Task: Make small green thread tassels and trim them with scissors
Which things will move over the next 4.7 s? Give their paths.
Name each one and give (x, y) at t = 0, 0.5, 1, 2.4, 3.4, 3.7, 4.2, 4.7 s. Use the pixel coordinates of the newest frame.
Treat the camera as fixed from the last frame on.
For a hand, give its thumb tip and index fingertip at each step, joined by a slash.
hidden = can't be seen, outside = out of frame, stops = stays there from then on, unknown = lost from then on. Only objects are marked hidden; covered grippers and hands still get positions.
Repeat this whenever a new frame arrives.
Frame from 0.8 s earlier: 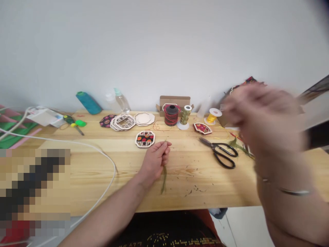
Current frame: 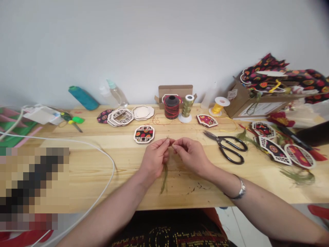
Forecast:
green thread tassel: (166, 169) (166, 169) (167, 170) (171, 173) (170, 170) (169, 170) (185, 137) (194, 133)
left hand: (173, 139)/(175, 142) (173, 139)/(175, 142) (172, 139)/(175, 142) (179, 144)/(186, 148) (179, 145)/(180, 149) (180, 146)/(181, 150) (179, 147)/(182, 153) (176, 145)/(175, 137)
right hand: (174, 145)/(174, 150) (173, 150)/(171, 154) (175, 148)/(173, 152) (179, 140)/(181, 145) (178, 145)/(175, 142) (178, 142)/(179, 146) (192, 125)/(196, 130) (207, 114)/(211, 122)

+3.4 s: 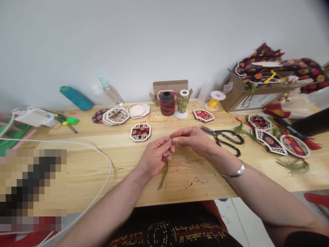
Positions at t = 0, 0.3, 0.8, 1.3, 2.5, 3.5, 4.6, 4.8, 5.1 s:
green thread tassel: (166, 166) (166, 166) (180, 133) (189, 128) (174, 140) (168, 153) (172, 165) stops
left hand: (174, 141)/(175, 145) (176, 142)/(177, 146) (175, 143)/(178, 149) (171, 141)/(171, 133) (173, 141)/(174, 145) (174, 141)/(175, 145) (178, 145)/(179, 152) stops
right hand: (173, 141)/(170, 138) (173, 138)/(174, 142) (187, 120)/(191, 125) (201, 108)/(205, 116) (169, 161)/(172, 165) (166, 195)/(167, 195) (175, 145)/(174, 144) (174, 142)/(175, 144) (174, 141)/(176, 144)

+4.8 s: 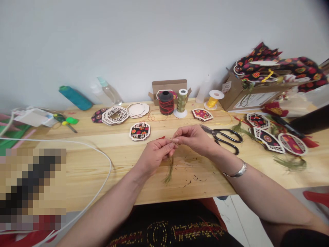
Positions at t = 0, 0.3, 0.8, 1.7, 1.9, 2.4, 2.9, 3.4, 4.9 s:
black scissors: (221, 137) (221, 137) (221, 137) (221, 137) (221, 137) (221, 137) (220, 137) (219, 136) (194, 145)
green thread tassel: (171, 163) (171, 163) (170, 166) (167, 165) (166, 165) (166, 163) (164, 163) (164, 164) (166, 161)
left hand: (176, 144)/(178, 147) (175, 144)/(178, 149) (176, 144)/(180, 144) (174, 142)/(176, 145) (174, 141)/(176, 143) (171, 139)/(173, 140) (170, 138)/(171, 139) (170, 138)/(171, 139) (168, 135)/(169, 137)
right hand: (173, 141)/(174, 142) (172, 139)/(175, 142) (171, 140)/(175, 144) (173, 136)/(175, 138) (180, 125)/(178, 126) (177, 139)/(168, 132) (202, 121)/(201, 121) (225, 141)/(225, 139) (185, 142)/(190, 160)

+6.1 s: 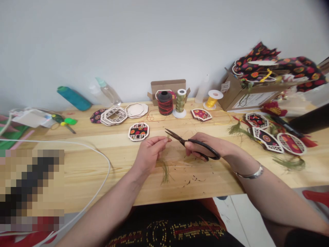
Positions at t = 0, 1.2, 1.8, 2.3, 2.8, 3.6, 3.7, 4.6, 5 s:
black scissors: (191, 145) (192, 144) (193, 163) hidden hidden (226, 134) stops
left hand: (170, 139)/(171, 140) (164, 136)/(166, 137) (158, 132)/(160, 133) (158, 132)/(161, 134) (160, 133)/(161, 134) (163, 134)/(165, 135) (164, 134)/(166, 136) (168, 136)/(170, 137) (169, 137)/(170, 138)
right hand: (183, 145)/(191, 158) (184, 147)/(194, 156) (194, 175)/(202, 167) unknown

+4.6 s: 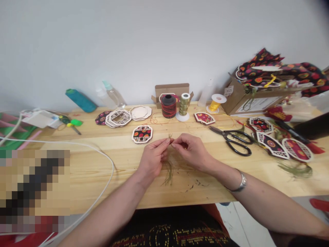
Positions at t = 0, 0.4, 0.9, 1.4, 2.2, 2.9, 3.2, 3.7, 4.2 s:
green thread tassel: (170, 163) (170, 164) (170, 165) (171, 168) (170, 166) (171, 160) (182, 136) (190, 143) (173, 143)
left hand: (172, 139)/(174, 140) (173, 140)/(174, 141) (176, 142)/(176, 144) (178, 145)/(182, 146) (177, 144)/(178, 147) (177, 145)/(179, 149) (176, 145)/(179, 143) (179, 145)/(187, 153) (176, 144)/(176, 148)
right hand: (175, 144)/(174, 148) (174, 145)/(173, 148) (173, 143)/(171, 139) (174, 142)/(177, 145) (177, 133)/(173, 141) (179, 136)/(184, 141) (191, 123)/(195, 129) (183, 135)/(183, 139) (174, 158)/(173, 161)

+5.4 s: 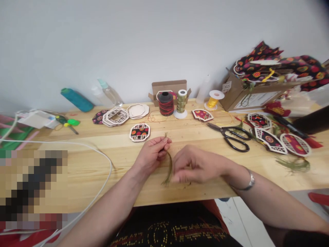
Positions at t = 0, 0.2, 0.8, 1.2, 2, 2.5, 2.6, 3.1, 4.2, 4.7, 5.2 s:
green thread tassel: (170, 159) (170, 161) (167, 160) (167, 159) (164, 154) (165, 156) (166, 156) (166, 154) (170, 165) (170, 163) (174, 160)
olive green thread spool: (181, 103) (181, 103) (181, 103) (181, 103) (181, 103) (171, 108) (168, 107) (172, 124) (185, 105) (178, 102) (182, 99)
left hand: (171, 140)/(171, 142) (170, 139)/(171, 143) (167, 137)/(170, 141) (166, 136)/(169, 141) (162, 133)/(166, 138) (164, 137)/(168, 142) (165, 138)/(168, 142) (163, 135)/(166, 139) (174, 150)/(178, 157) (171, 144)/(175, 150) (173, 142)/(176, 147)

